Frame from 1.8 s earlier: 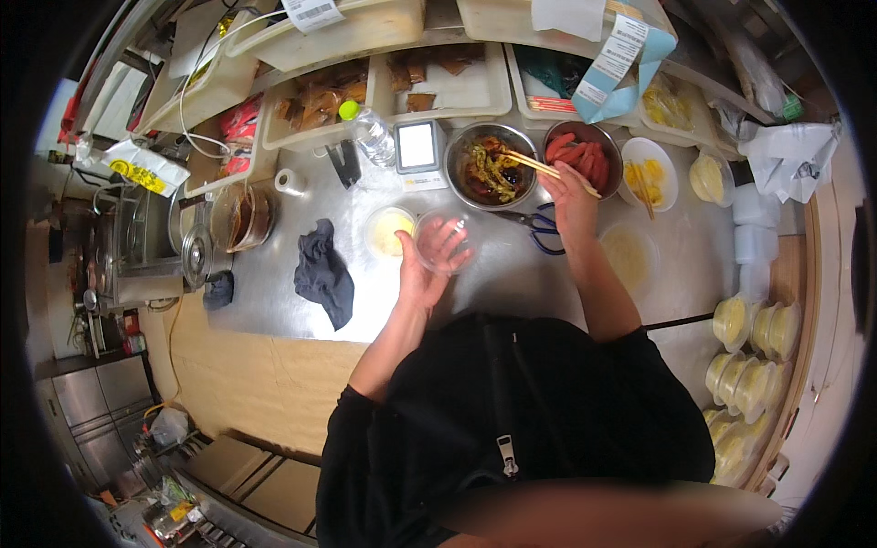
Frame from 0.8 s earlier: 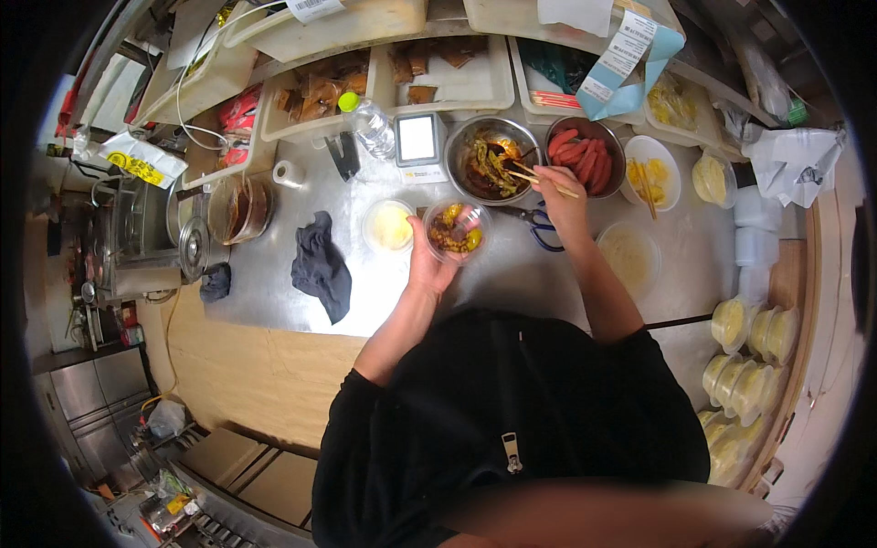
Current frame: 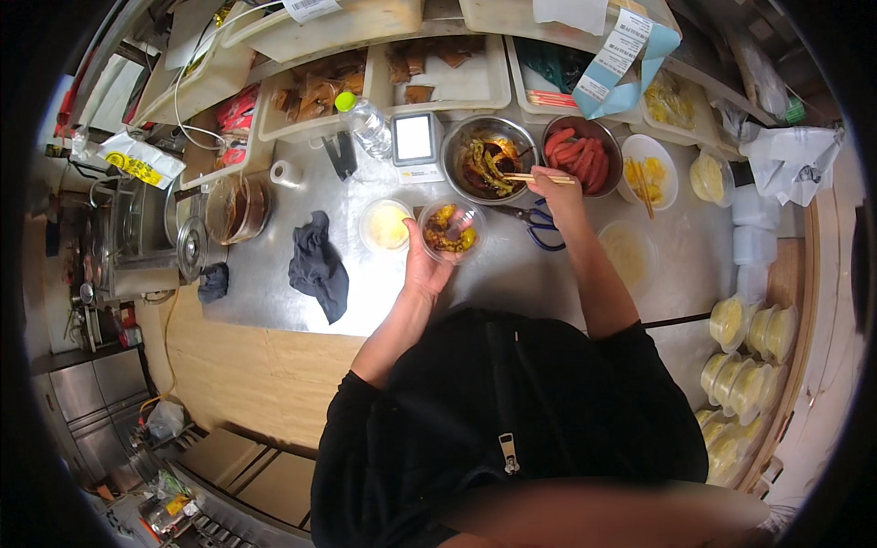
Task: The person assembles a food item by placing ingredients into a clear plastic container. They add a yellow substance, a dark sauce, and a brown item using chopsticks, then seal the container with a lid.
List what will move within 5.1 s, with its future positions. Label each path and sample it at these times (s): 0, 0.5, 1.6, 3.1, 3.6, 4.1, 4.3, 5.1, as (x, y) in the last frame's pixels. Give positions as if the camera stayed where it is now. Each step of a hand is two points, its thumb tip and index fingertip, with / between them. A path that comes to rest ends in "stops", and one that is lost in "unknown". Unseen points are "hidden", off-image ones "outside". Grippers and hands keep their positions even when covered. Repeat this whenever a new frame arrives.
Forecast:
clear round plastic container: (449, 230) (450, 225) (454, 220) (453, 199) (431, 200) (441, 208) (443, 221) (413, 244)
pair of wooden chopsticks: (537, 178) (550, 160) (494, 227) (521, 193) (497, 208) (504, 213) (510, 227) (495, 191)
left hand: (402, 218)/(448, 207) (402, 217)/(447, 204) (406, 209)/(452, 197) (405, 192)/(445, 178) (384, 201)/(426, 179) (394, 203)/(436, 185) (394, 213)/(437, 197) (362, 240)/(409, 217)
right hand: (536, 171)/(532, 167) (574, 160)/(564, 154) (505, 227)/(493, 220) (536, 190)/(525, 186) (515, 211)/(503, 203) (514, 224)/(502, 216) (514, 233)/(505, 224) outside

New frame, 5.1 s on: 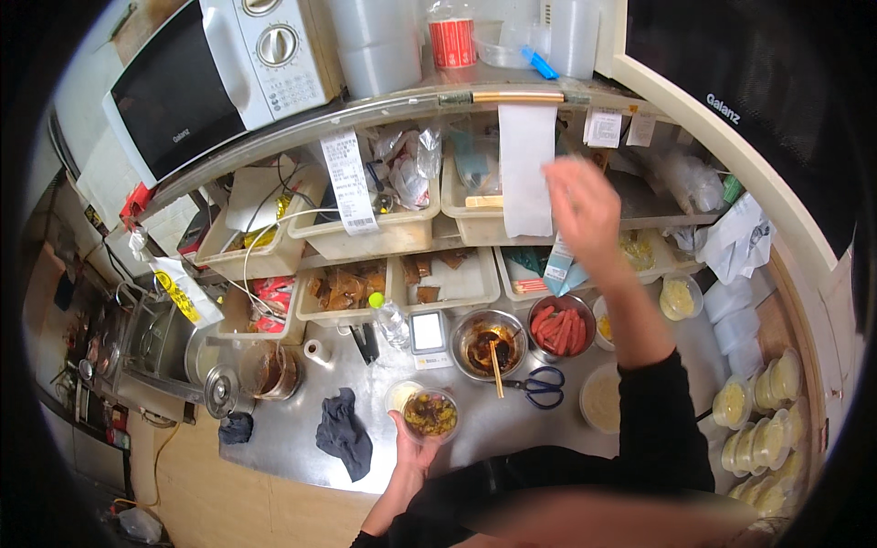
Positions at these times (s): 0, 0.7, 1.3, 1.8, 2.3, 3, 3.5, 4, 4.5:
clear round plastic container: (430, 415) (403, 431) (409, 430) (410, 426) (411, 407) (426, 406) (431, 406) (443, 409) (458, 430)
clear round plastic lid: hidden hidden hidden hidden (433, 359) (427, 406) (433, 406) (443, 411) (458, 432)
left hand: (387, 410)/(426, 393) (361, 436)/(396, 412) (366, 432)/(402, 411) (368, 427)/(400, 407) (366, 406)/(402, 385) (382, 403)/(415, 385) (396, 410)/(421, 387) (420, 419)/(430, 393) (416, 412)/(442, 415)
right hand: (554, 186)/(549, 177) outside outside outside (437, 393)/(440, 329) (442, 435)/(419, 385) (444, 437)/(425, 379) (459, 388)/(446, 386) (463, 408)/(456, 407)

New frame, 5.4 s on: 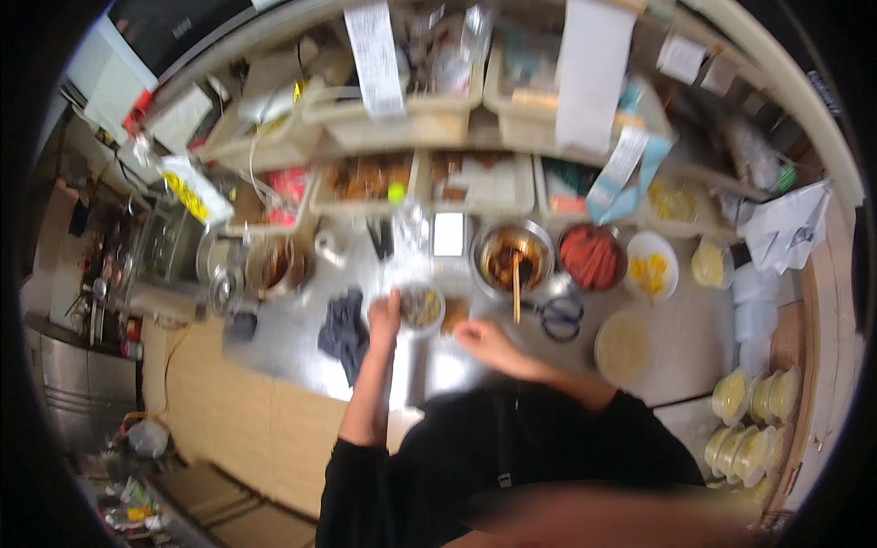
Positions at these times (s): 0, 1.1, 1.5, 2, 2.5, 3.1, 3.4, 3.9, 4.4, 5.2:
left hand: (394, 289)/(397, 310) (397, 349)/(408, 360) (405, 346)/(416, 358) (406, 348)/(418, 359) (409, 348)/(420, 360) (413, 346)/(423, 358) (415, 345)/(424, 358) (416, 345)/(425, 358) (435, 354)/(432, 369) (445, 362)/(439, 374)
right hand: (455, 337)/(453, 332) (508, 306)/(495, 303) (666, 464)/(522, 504) (627, 494)/outside (655, 415)/(561, 406) (594, 394)/(532, 375) (575, 381)/(523, 363) (542, 365)/(508, 349) (524, 353)/(499, 339) (497, 341)/(481, 333)

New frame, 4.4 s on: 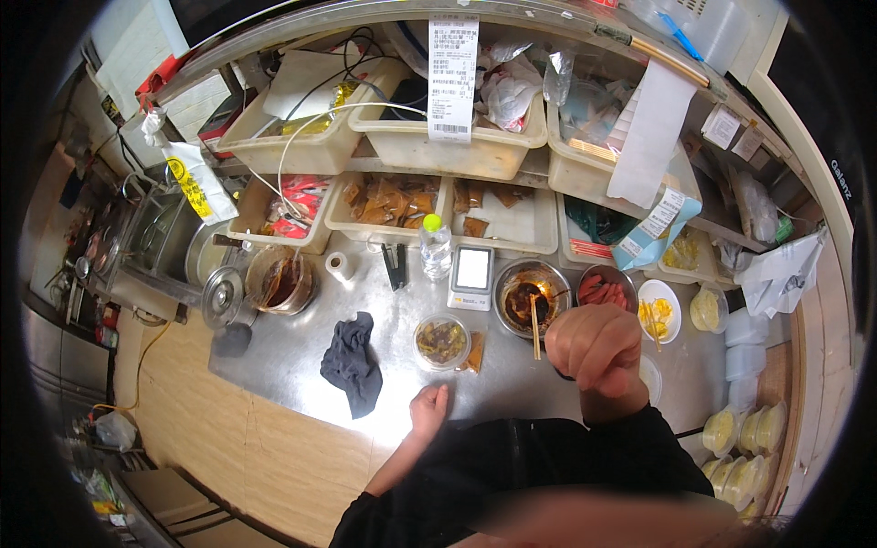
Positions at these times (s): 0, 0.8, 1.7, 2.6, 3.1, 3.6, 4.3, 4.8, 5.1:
right hand: (616, 398)/(581, 385) (590, 388)/(559, 379) (559, 388)/(539, 381) (543, 389)/(521, 380) (527, 387)/(512, 377) (523, 387)/(508, 377) (519, 383)/(505, 374) (510, 364)/(502, 355) (549, 73)/(565, 48)

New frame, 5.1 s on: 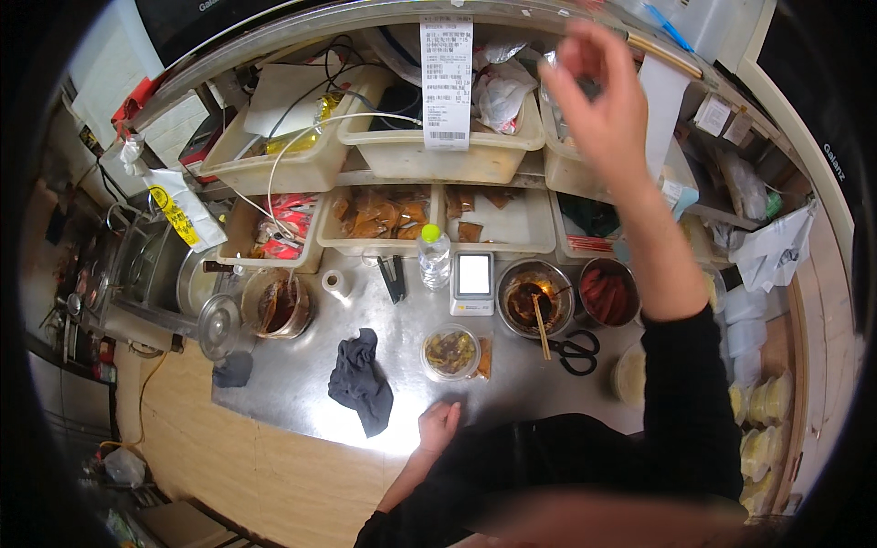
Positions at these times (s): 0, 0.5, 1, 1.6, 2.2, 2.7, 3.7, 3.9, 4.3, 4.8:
left hand: (457, 404)/(449, 416) (401, 395)/(397, 412) (405, 391)/(402, 407) (384, 376)/(383, 391) (369, 369)/(377, 384) (370, 375)/(380, 388) (377, 373)/(385, 389) stops
right hand: (550, 74)/(566, 47) outside outside outside outside stops

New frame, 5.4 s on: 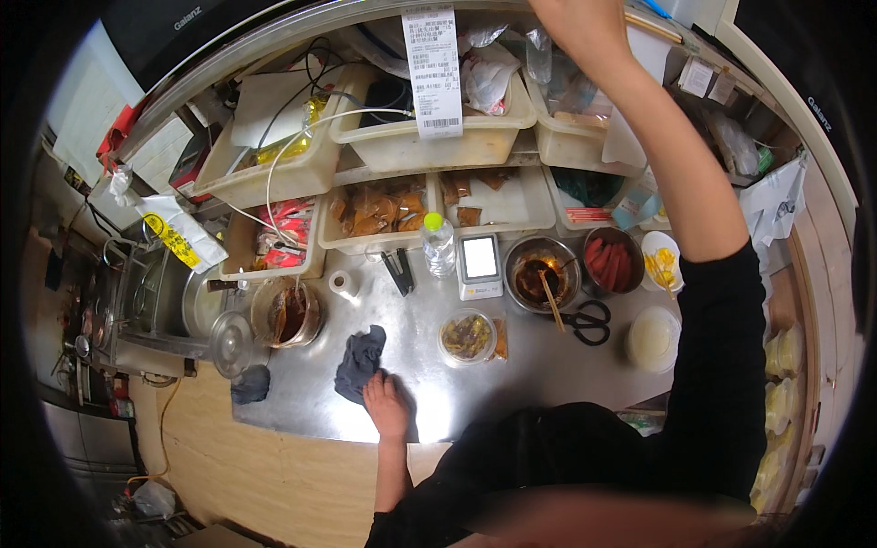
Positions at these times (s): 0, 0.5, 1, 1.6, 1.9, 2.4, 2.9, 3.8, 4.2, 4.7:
brown sauce packet: hidden hidden hidden hidden hidden hidden (373, 207) (386, 336) (422, 384) (427, 388)
left hand: (396, 390)/(390, 378) (440, 398)/(419, 374) (446, 406)/(417, 372) (443, 402)/(415, 376) (445, 402)/(417, 377) (445, 402)/(418, 378) (444, 403)/(418, 378) (445, 400)/(417, 376) (441, 402)/(420, 375) (438, 404)/(416, 377)
right hand: outside (534, 349)/(538, 350) (523, 386)/(531, 382) (502, 269)/(501, 269) (365, 259)/(367, 240) (360, 207)/(369, 191) (364, 213)/(369, 205) (395, 358)/(382, 340) (433, 394)/(420, 383) (437, 397)/(424, 379)

